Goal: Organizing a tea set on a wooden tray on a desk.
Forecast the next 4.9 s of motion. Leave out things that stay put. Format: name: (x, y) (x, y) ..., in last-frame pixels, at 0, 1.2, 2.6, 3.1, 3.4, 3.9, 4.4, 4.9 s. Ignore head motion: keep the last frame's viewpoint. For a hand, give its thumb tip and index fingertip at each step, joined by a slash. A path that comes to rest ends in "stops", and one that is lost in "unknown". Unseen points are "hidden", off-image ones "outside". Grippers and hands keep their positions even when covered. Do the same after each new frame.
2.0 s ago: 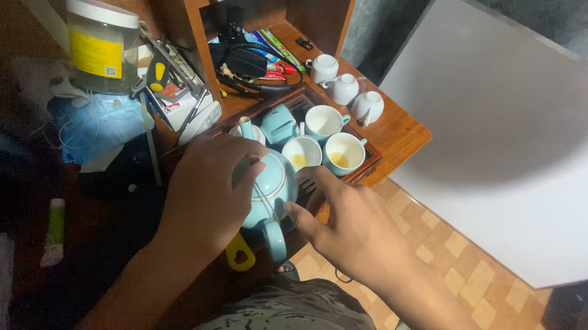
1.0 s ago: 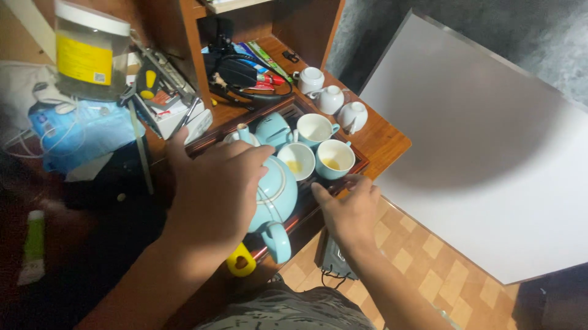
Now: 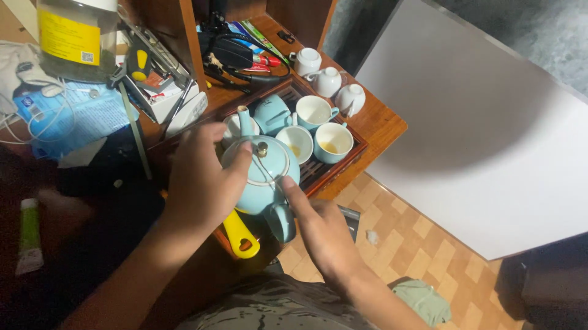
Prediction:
light blue teapot: (261, 174) (255, 177) (345, 182) (386, 193) (392, 190) (395, 189) (397, 191) (380, 191)
left hand: (246, 145)/(225, 130) (235, 154)/(235, 162) (334, 165)/(326, 168) (374, 174)/(365, 187) (373, 166)/(369, 180) (372, 168)/(369, 183) (374, 167)/(368, 188) (365, 163)/(357, 181)
right hand: (296, 181)/(291, 214) (265, 179)/(265, 210) (364, 180)/(353, 205) (409, 187)/(410, 231) (408, 186)/(421, 227) (411, 176)/(425, 206) (411, 178)/(429, 211) (396, 188)/(407, 213)

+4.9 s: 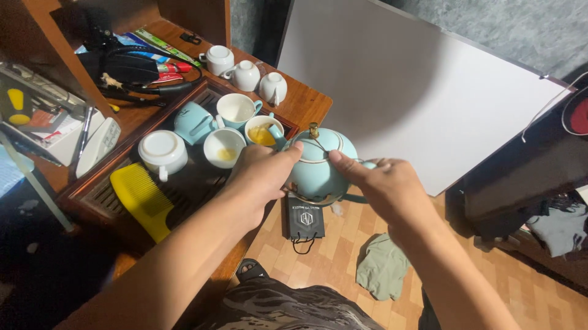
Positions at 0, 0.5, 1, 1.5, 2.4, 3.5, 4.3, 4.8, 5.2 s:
light blue teapot: (321, 166) (265, 188) (183, 192) (169, 182) (159, 160) stops
light blue teacup: (263, 133) (263, 133) (263, 133) (263, 133) (253, 135) (258, 135) (248, 118) (237, 112) (230, 107)
light blue teacup: (194, 123) (194, 123) (194, 123) (194, 123) (194, 123) (191, 106) (183, 96) (172, 93) (165, 86)
left hand: (299, 144)/(298, 163) (256, 168)/(247, 180) (174, 176)/(161, 195) (154, 175)/(141, 182) (211, 146)/(204, 129) (179, 131)/(177, 116) (198, 120)/(171, 90) (186, 113)/(168, 115) (184, 115)/(169, 118)
right hand: (333, 160)/(353, 180) (290, 199)/(310, 235) (219, 199)/(243, 229) (196, 190)/(207, 208) (248, 149)/(285, 127) (245, 150)/(274, 127) (237, 130)/(265, 108) (226, 128)/(249, 107) (221, 122)/(246, 96)

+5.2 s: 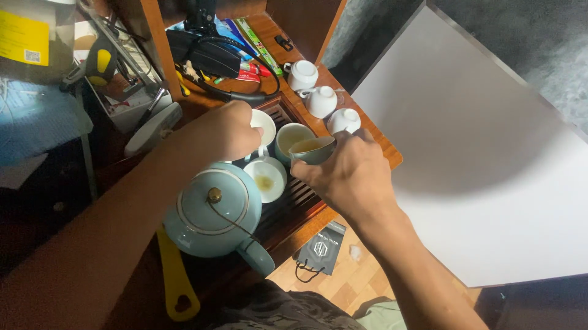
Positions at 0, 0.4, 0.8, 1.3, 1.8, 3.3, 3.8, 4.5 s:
light blue teacup: (312, 150) (315, 146) (317, 142) (321, 137) (320, 140) (341, 178) (317, 180) (306, 177)
white teacup with red logo: (266, 179) (266, 179) (266, 179) (266, 179) (266, 179) (266, 179) (266, 179) (281, 177)
left hand: (260, 131)/(244, 126) (248, 131)/(242, 119) (236, 132)/(242, 107) (251, 130)/(253, 118) (265, 131)/(278, 103) (283, 147)/(283, 148) (267, 132)/(270, 134) (264, 142)/(269, 129)
right hand: (297, 165)/(333, 144) (299, 165)/(328, 152) (302, 169)/(331, 137) (318, 166)/(320, 118) (322, 166)/(316, 115) (324, 193)/(355, 169) (316, 202)/(327, 160) (293, 177)/(305, 165)

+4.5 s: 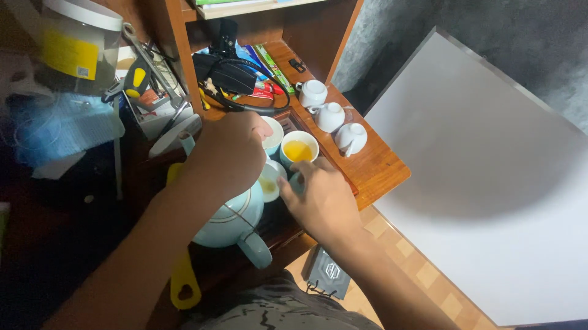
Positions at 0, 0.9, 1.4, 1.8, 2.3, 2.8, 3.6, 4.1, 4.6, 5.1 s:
light blue teacup: (299, 183) (305, 197) (305, 197) (305, 197) (305, 197) (305, 197) (305, 197) (305, 197) (305, 197) hidden
white teacup with red logo: (271, 181) (288, 169) (292, 154) (284, 138) (301, 145) (311, 150) (294, 148) (339, 156) (314, 175) (265, 207)
left hand: (256, 146)/(262, 135) (278, 190)/(261, 157) (285, 186)/(283, 129) (279, 168)/(271, 124) (289, 165)/(296, 129) (297, 149)/(310, 135) (307, 144)/(289, 147) (295, 120)/(273, 146) (265, 254)/(234, 301) (215, 272)/(218, 319)
right hand: (280, 181)/(294, 170) (307, 171)/(313, 174) (312, 159)/(314, 181) (336, 172)/(333, 169) (330, 186)/(329, 181) (329, 188)/(328, 182) (310, 187)/(313, 181) (317, 170)/(341, 145) (309, 179)/(330, 175) (259, 232)/(271, 181)

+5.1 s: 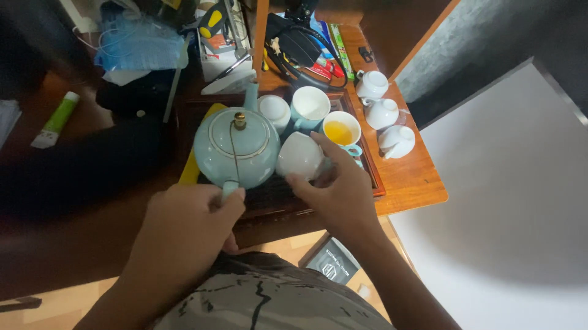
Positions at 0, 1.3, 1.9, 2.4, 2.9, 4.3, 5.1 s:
light blue teacup: hidden (338, 168) (325, 172) (328, 176) stops
light blue teacup: (311, 107) (311, 107) (311, 107) (311, 107) (311, 107) (316, 122) (320, 128)
white teacup with red logo: (301, 157) hidden hidden hidden hidden (280, 188) (280, 188)
left hand: (243, 194)/(234, 236) (316, 181)/(308, 173) (294, 170)/(286, 173) (286, 181)/(278, 168) (286, 174)/(284, 167) (298, 131)/(308, 111) (301, 143)/(309, 122)
right hand: (291, 176)/(314, 135) (326, 181)/(354, 152) (323, 174)/(350, 161) (320, 193)/(336, 170) (319, 189)/(334, 175) (319, 153)/(359, 138) (349, 158)/(353, 161)

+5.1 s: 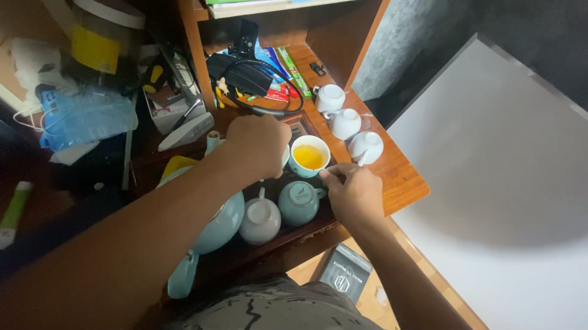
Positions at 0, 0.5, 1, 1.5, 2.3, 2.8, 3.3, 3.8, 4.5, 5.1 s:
light blue teacup: (310, 156) (339, 151) (389, 167) (385, 184) (378, 179) stops
light blue teacup: (283, 155) (300, 158) (309, 161) (312, 163) (307, 158) (325, 135) (281, 141) (252, 163) (247, 165) (242, 160)
left hand: (270, 172)/(274, 148) (289, 171)/(290, 147) (300, 176)/(306, 146) (303, 162)/(307, 146) (295, 177)/(303, 146) (324, 150)/(327, 115) (262, 166)/(287, 126) (225, 129)/(219, 98) (201, 156)/(224, 130) (202, 165)/(217, 146)
right hand: (322, 175)/(327, 177) (351, 171)/(355, 173) (395, 189)/(399, 194) (388, 203)/(393, 208) (377, 203)/(387, 205) (348, 146)/(350, 142) (279, 146)/(285, 140) (250, 155)/(292, 156) (248, 152)/(258, 145) (250, 149)/(262, 136)

